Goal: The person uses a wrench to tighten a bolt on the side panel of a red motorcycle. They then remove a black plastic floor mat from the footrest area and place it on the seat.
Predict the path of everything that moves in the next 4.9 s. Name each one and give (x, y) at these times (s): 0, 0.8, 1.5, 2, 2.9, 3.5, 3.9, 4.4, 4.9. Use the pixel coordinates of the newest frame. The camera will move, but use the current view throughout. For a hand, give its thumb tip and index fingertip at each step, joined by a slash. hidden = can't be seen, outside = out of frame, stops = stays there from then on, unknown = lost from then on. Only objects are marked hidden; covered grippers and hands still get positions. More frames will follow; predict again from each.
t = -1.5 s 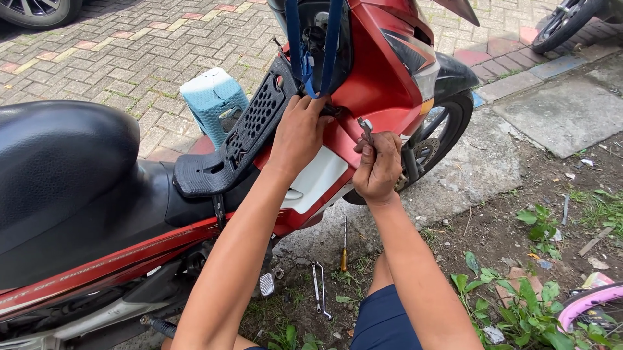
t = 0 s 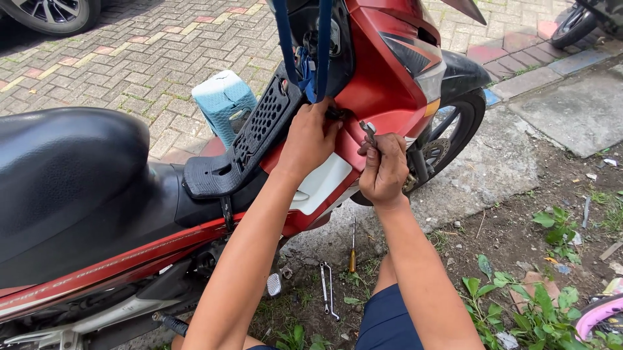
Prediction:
left hand: (339, 122)/(335, 108) (334, 122)/(335, 107) (332, 112)/(339, 102) (332, 113)/(336, 103) (287, 131)/(265, 103) stops

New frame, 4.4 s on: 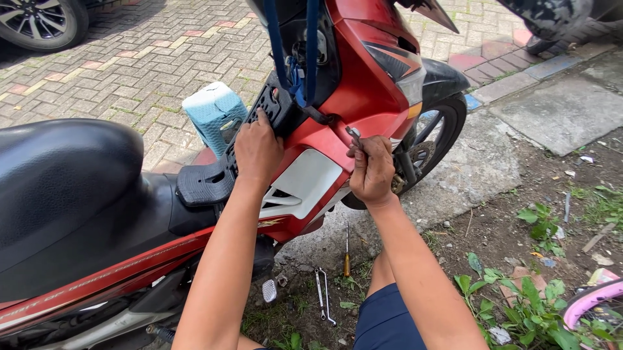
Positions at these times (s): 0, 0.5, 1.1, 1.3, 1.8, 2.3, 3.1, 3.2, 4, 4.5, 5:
left hand: (278, 137)/(259, 110) (278, 136)/(260, 112) (280, 138)/(261, 113) (280, 139)/(261, 113) (279, 137)/(260, 112) (280, 137)/(260, 111) (272, 137)/(261, 108) (266, 127)/(261, 96) (252, 116)/(267, 94) (259, 122)/(275, 95) (269, 113)/(276, 95)

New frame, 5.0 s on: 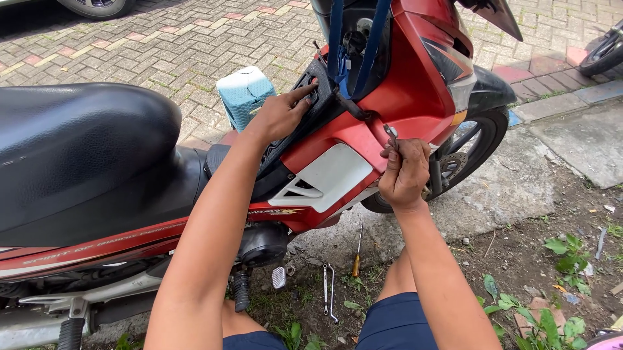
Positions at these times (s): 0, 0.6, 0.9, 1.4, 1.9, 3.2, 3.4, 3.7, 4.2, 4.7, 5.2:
left hand: (306, 104)/(316, 86) (311, 98)/(318, 85) (310, 99)/(317, 87) (357, 122)/(360, 107) (358, 119)/(364, 105) (359, 120)/(361, 112) (356, 120)/(364, 111) (354, 121)/(367, 111) (354, 123)/(369, 113) (353, 121)/(370, 113) (361, 118)/(366, 116)

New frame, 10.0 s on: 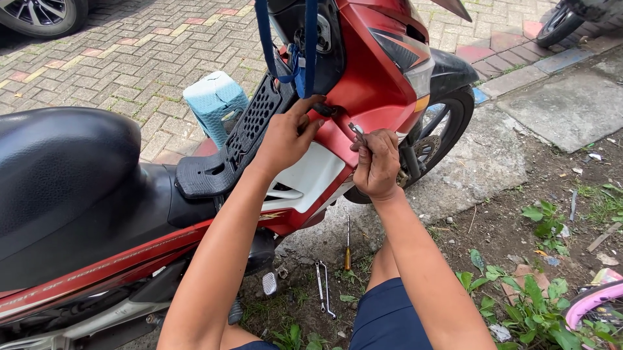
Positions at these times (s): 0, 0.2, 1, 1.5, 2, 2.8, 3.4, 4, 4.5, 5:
small silver open-end wrench: (359, 134) (360, 134) (362, 133) (358, 135) (361, 134) (361, 134) (366, 137) (372, 133) stops
left hand: (318, 121)/(323, 100) (259, 106)/(272, 99) (218, 204)/(198, 206) (229, 215)/(218, 220) (225, 216)/(216, 220) (288, 138)/(263, 126) (331, 114)/(322, 105) (309, 153)/(318, 128) (310, 157)/(315, 136) (302, 153)/(307, 146)
right hand: (362, 147)/(358, 141) (362, 147)/(358, 140) (365, 146)/(363, 136) (362, 148)/(359, 135) (364, 147)/(360, 138) (361, 148)/(361, 140) (368, 148)/(364, 141) (375, 145)/(368, 137) stops

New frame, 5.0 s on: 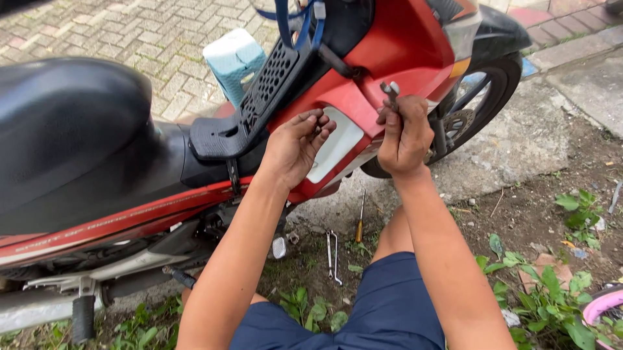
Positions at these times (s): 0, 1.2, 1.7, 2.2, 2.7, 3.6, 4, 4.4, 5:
small silver open-end wrench: (391, 99) (389, 131) (355, 230) (355, 238) (339, 219) (334, 244) stops
left hand: (313, 120)/(321, 112) (332, 227)/(335, 222) (335, 220)/(336, 218) (324, 234)/(326, 234) (315, 231)/(317, 229) (265, 172)/(266, 159) (249, 155)/(213, 109) (248, 158)/(223, 119) (246, 159)/(222, 121)
right hand: (395, 113)/(388, 105) (409, 141)/(409, 123) (359, 241)/(355, 244) (353, 245)/(355, 249) (340, 225)/(343, 224) (349, 238)/(352, 241) (319, 210)/(316, 197) (276, 139)/(287, 113) (269, 106)/(276, 103)

